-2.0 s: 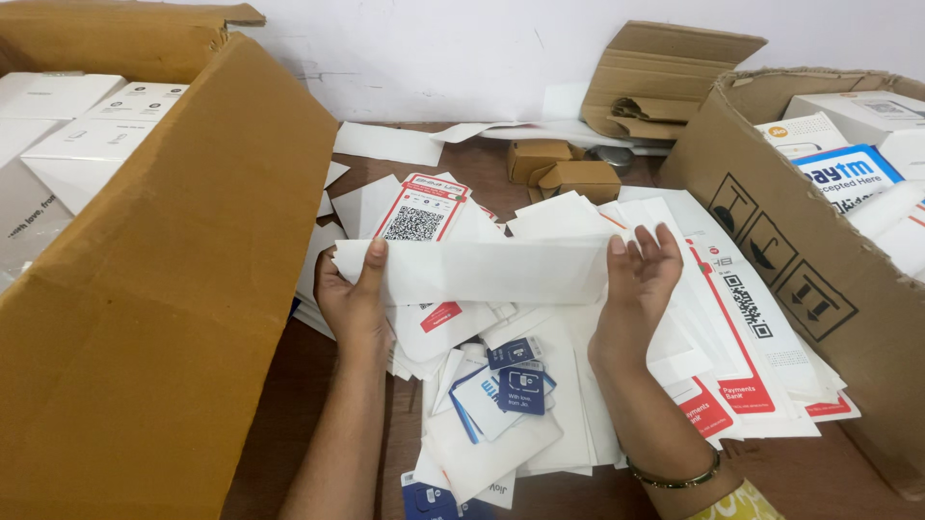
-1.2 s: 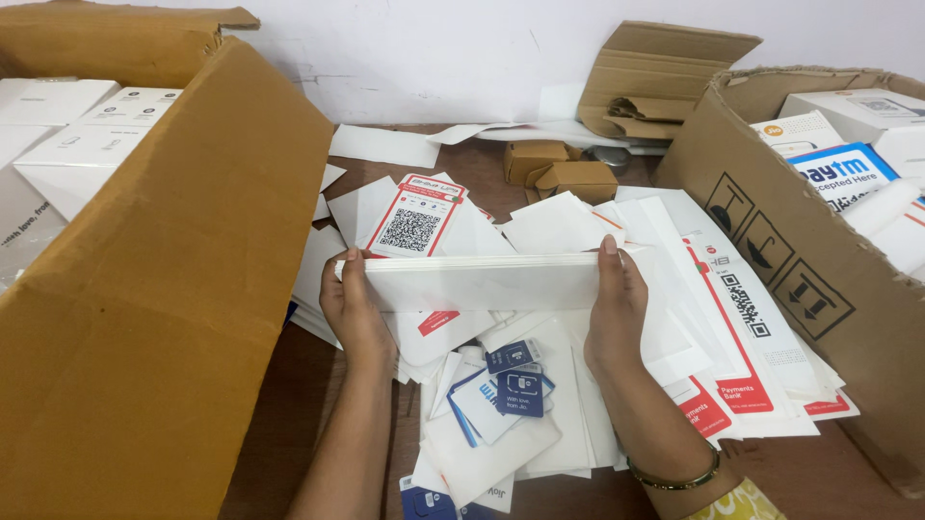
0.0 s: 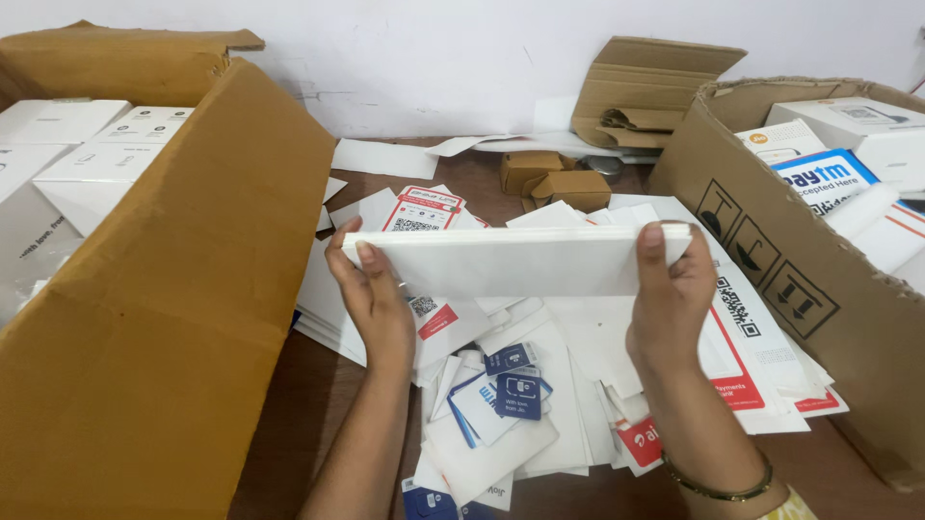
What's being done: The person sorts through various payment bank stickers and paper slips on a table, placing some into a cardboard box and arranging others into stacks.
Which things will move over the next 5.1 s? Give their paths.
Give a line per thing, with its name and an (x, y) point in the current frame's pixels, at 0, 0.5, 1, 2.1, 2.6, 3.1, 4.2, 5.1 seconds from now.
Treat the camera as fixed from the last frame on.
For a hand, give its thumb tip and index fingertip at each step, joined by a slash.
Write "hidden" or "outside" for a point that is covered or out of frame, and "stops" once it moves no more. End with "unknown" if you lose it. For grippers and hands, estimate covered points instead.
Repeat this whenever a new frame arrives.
stack of white paper slips: (513, 261) (591, 169) (370, 89) (81, 386) (39, 393) hidden (15, 301) (15, 301)
red Airtel QR sticker: (421, 217) (421, 217) (421, 217) (421, 217) (421, 217) (421, 217) (443, 251) (483, 224)
folded white card with small QR code: (431, 309) (431, 309) (431, 309) (431, 309) (431, 309) (431, 309) (455, 293) (470, 204)
left hand: (378, 244)/(347, 227) (518, 180)/(634, 108) (253, 203)/(330, 32) outside outside (281, 121)/(246, 104) (468, 300)/(426, 267) (496, 271)/(453, 250)
right hand: (656, 228)/(645, 228) (751, 104)/(730, 140) (528, 55)/(519, 40) (146, 401)/(107, 272) (228, 384)/(194, 262) (463, 311)/(468, 266) (481, 345)/(476, 316) (510, 297)/(495, 272)

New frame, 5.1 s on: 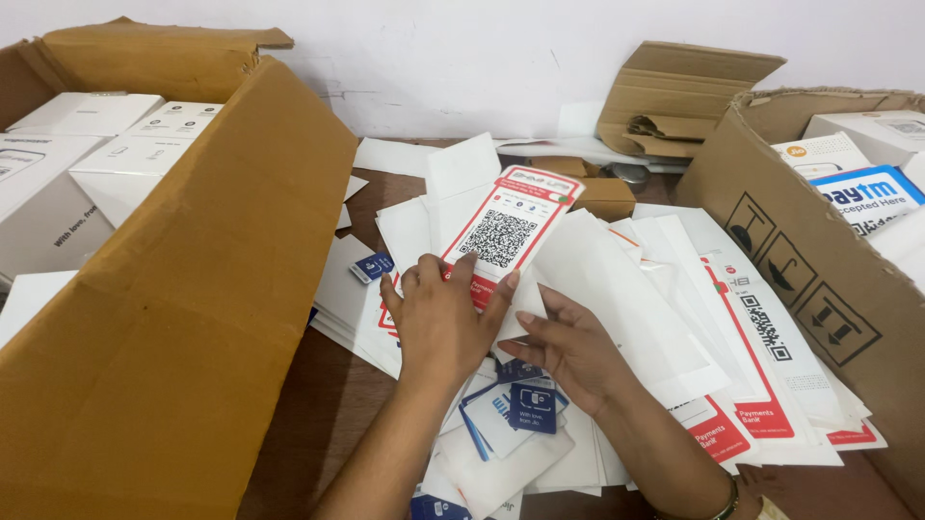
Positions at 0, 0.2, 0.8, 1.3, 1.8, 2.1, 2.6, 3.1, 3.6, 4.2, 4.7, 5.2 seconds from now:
red Airtel QR sticker: (500, 237) (529, 221) (564, 238) (478, 172) (525, 262) (574, 219) (492, 170) (148, 140) outside (97, 300) (74, 368) (69, 384)
folded white card with small QR code: (487, 217) (508, 183) (549, 176) (545, 251) (495, 274) (544, 225) (450, 185) outside outside (7, 439) (14, 496) (9, 496)
left hand: (512, 286)/(468, 261) (530, 273)/(475, 242) (532, 245)/(474, 221) (399, 168)/(395, 164) (461, 234)/(444, 208) (532, 187)/(540, 114) (444, 116)/(411, 59) (94, 91)/(45, 89) outside (30, 301)/outside (84, 330)/(16, 299) (176, 328)/(178, 226)
right hand: (525, 313)/(511, 285) (527, 311)/(517, 276) (554, 296)/(545, 272) (626, 263)/(591, 249) (614, 263)/(606, 256) (670, 220)/(668, 198) (642, 124)/(646, 60) (356, 154)/(393, 74) (103, 420)/(68, 310) (115, 429)/(87, 321) stops

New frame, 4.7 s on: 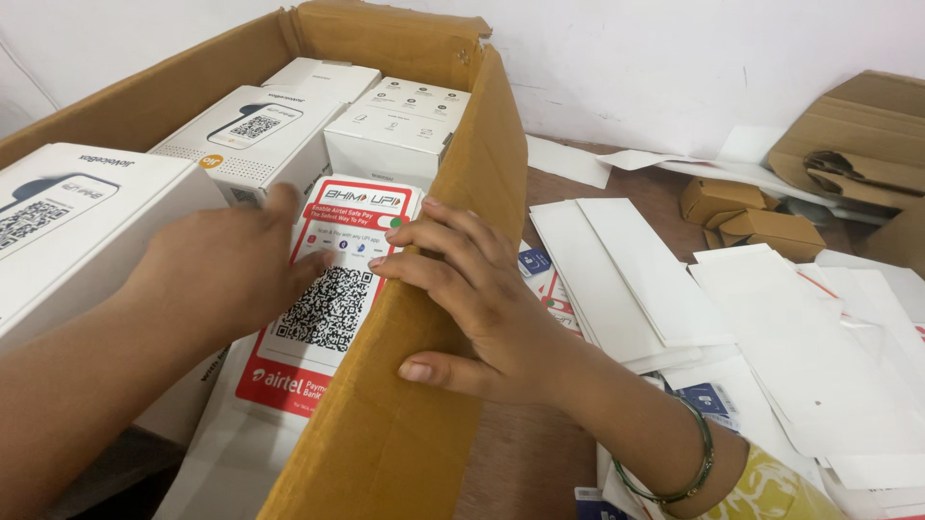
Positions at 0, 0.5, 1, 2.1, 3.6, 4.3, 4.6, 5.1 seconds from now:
red Airtel QR sticker: (327, 300) (322, 313) (302, 324) (373, 197) stops
folded white card with small QR code: (282, 397) (277, 398) (255, 408) hidden hidden hidden hidden hidden
bundle of white paper slips: hidden hidden hidden (661, 271) (653, 262) (666, 207) (796, 284) (775, 298)
left hand: (330, 269)/(280, 231) (389, 282)/(401, 191) (363, 294)/(395, 240) (600, 261)/(553, 231) (636, 294)/(587, 263) (603, 254)/(607, 257) (681, 291)/(662, 268) (628, 309)/(620, 275)
right hand: (398, 370)/(382, 269) (399, 365)/(383, 267) (399, 386)/(376, 266) (632, 405)/(638, 343) (646, 379)/(651, 352) (731, 325)/(740, 290) (781, 318)/(767, 303) (766, 328)/(761, 314)

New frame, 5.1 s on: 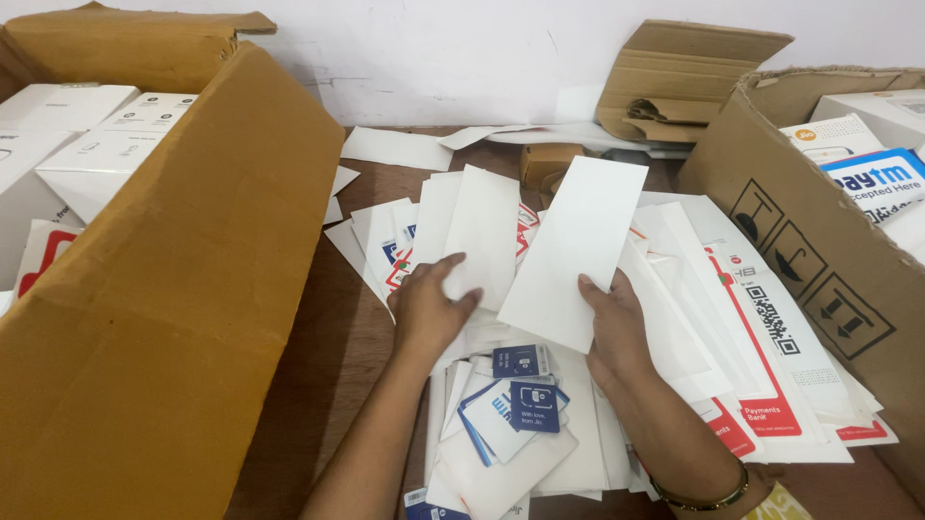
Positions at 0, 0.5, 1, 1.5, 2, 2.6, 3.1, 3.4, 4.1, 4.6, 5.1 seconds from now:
bundle of white paper slips: (574, 253) (570, 256) (562, 257) (566, 259) (564, 259) (557, 261) (553, 263) (554, 262) (556, 254) (585, 276) (633, 262)
left hand: (470, 291)/(459, 259) (450, 265)/(462, 250) (519, 296)/(505, 266) (467, 295)/(408, 261) (432, 256)/(411, 230) (492, 248)/(441, 221) (480, 264)/(434, 236) (444, 214)/(412, 196) (567, 254)/(529, 229) (590, 303)/(570, 247) (558, 233)/(579, 214)
right hand: (583, 280)/(584, 266) (580, 280)/(577, 267) (574, 277)/(576, 269) (572, 281)/(577, 268) (575, 274)/(573, 266) (566, 281)/(571, 266) (563, 281)/(567, 269) (564, 280)/(567, 268) (606, 260)/(570, 247) (615, 256)/(574, 246) (685, 249)/(616, 227)

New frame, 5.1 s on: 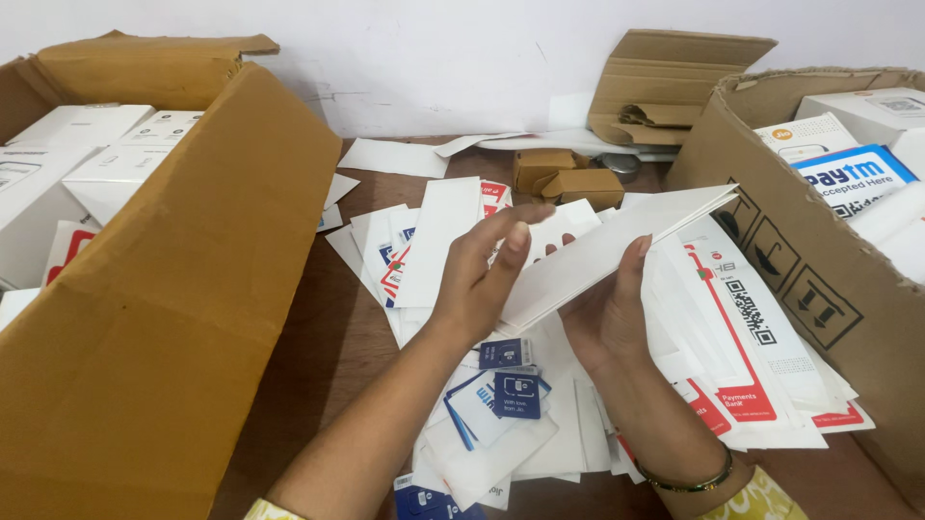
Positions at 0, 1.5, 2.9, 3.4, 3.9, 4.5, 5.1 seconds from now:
bundle of white paper slips: (607, 256) outside (50, 400) (54, 341) (59, 275) stops
bundle of white paper slips: (439, 240) (439, 240) (439, 240) (439, 240) (444, 235) (429, 235) (543, 252)
left hand: (525, 226)/(552, 210) outside outside/(35, 413) (275, 113)/(255, 110) (466, 273)/(421, 239) (453, 280)/(402, 242) (465, 249)/(439, 235)
right hand: (651, 241)/(594, 224) (62, 229)/(68, 178) (115, 269)/(90, 235) (484, 246)/(483, 229) (479, 311)/(478, 275) (474, 313)/(480, 283) (532, 263)/(533, 249)

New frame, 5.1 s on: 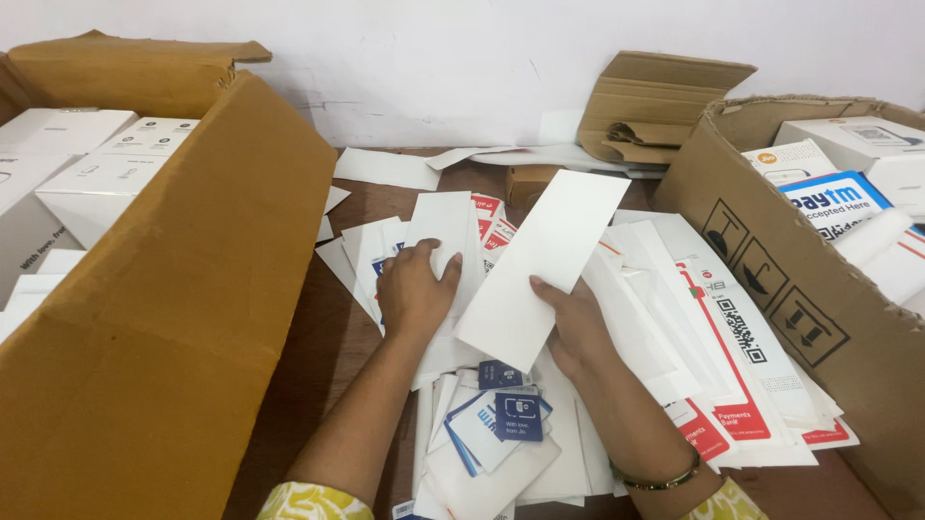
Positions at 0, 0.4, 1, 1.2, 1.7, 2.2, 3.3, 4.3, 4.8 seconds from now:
bundle of white paper slips: (543, 269) (536, 287) (529, 290) (527, 291) (532, 283) stops
single white paper slip: hidden hidden hidden hidden hidden hidden (438, 239) (397, 256) (493, 216)
left hand: (464, 264)/(436, 248) (463, 291)/(412, 262) (422, 271)/(382, 249) (444, 266)/(407, 244) (478, 283)/(440, 262) (448, 304)/(391, 260) (483, 269)/(452, 252) (418, 308)/(365, 251) (446, 263)/(452, 236)
right hand: (533, 280)/(533, 265) (531, 299)/(532, 283) (530, 296)/(531, 281) (532, 289)/(533, 277) (531, 295)/(537, 276) (543, 290)/(548, 277) (544, 285)/(544, 271) (540, 289)/(542, 275) (548, 279)/(546, 271)

